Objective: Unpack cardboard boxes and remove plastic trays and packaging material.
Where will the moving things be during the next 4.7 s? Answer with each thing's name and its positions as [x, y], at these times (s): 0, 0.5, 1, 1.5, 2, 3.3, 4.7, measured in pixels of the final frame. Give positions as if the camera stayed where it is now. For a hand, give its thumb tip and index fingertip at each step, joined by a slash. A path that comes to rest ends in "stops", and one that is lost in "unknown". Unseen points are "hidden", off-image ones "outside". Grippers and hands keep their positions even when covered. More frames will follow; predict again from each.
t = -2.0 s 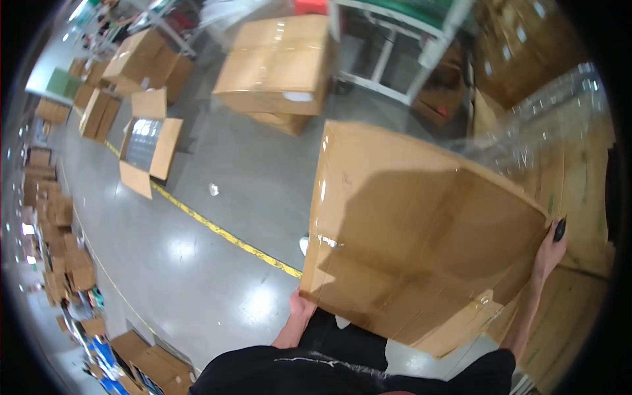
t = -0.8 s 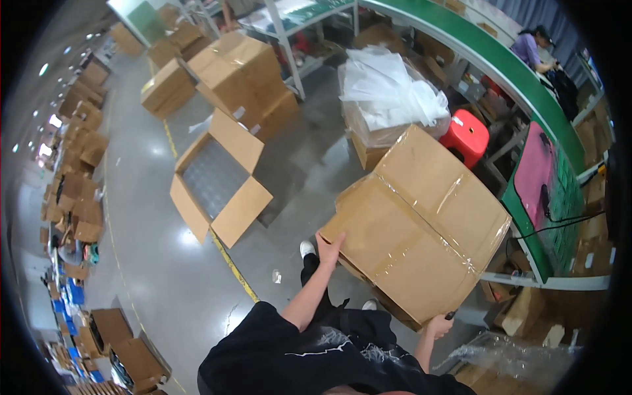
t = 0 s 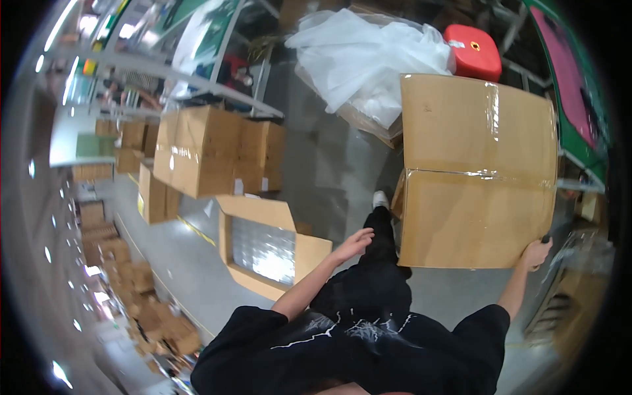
large taped cardboard box: [478, 173] [474, 164] [467, 152] [478, 152] [481, 150] [478, 172] [496, 143]
black box cutter: [545, 239] [482, 153] [484, 170] [475, 163] [463, 138] hidden [387, 137]
plastic-lined box of white foam sheets: [365, 69] [361, 59] [379, 88] [357, 63] [342, 45] [327, 68] [327, 68]
left hand: [369, 238]/[370, 231] [312, 67]/[307, 69] [383, 116]/[380, 104] [340, 77]/[333, 69] [358, 85]/[361, 79] [448, 51]/[450, 57] [499, 47]/[506, 57]
right hand: [542, 240]/[550, 237] [481, 148]/[497, 152] [481, 161]/[493, 163] [478, 158]/[491, 161] [468, 149]/[483, 152] [468, 190]/[472, 193] [389, 131]/[387, 140]

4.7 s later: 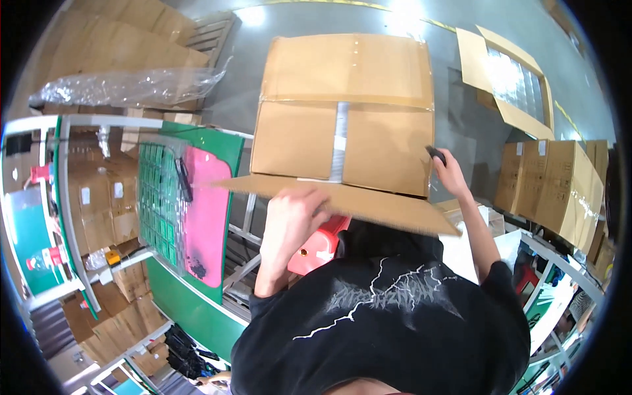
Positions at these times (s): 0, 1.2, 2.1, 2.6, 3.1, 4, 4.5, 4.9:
large taped cardboard box: [344, 128] [338, 134] [338, 102] [335, 92] [341, 97] [317, 100] [307, 109] [305, 100]
black box cutter: [436, 154] [445, 185] [429, 193] [427, 134] [436, 100] [356, 44] [260, 65] [258, 34]
left hand: [332, 213]/[329, 199] [288, 172]/[278, 176] [285, 142]/[272, 140] [302, 110]/[306, 113] [320, 100]/[323, 82] [315, 86]/[310, 75] [300, 79]/[292, 66] [301, 81]/[293, 66]
right hand: [435, 158]/[436, 151] [437, 184]/[444, 178] [420, 189]/[422, 186] [417, 135]/[431, 138] [433, 102]/[441, 105] [357, 47]/[353, 43] [263, 60]/[259, 64] [261, 29]/[256, 32]

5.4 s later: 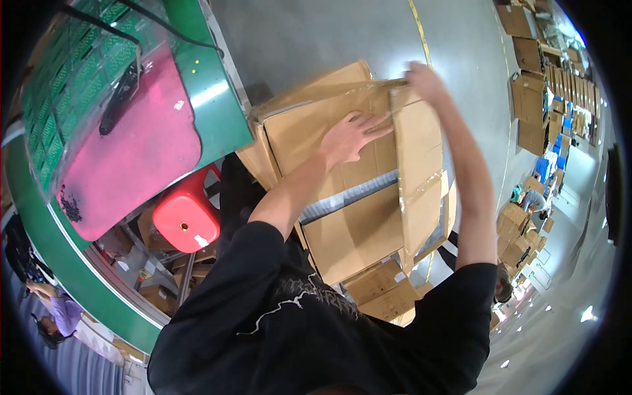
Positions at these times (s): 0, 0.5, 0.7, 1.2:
large taped cardboard box: [351, 183] [357, 175] [362, 172] [388, 214]
black box cutter: [381, 151] [348, 214] [324, 214] [392, 315]
left hand: [361, 148]/[385, 129] [364, 143]/[371, 135] [356, 153]/[369, 138] [347, 190]/[364, 189]
right hand: [411, 78]/[406, 73] [353, 212]/[354, 201] [324, 217]/[329, 208] [386, 309]/[389, 309]

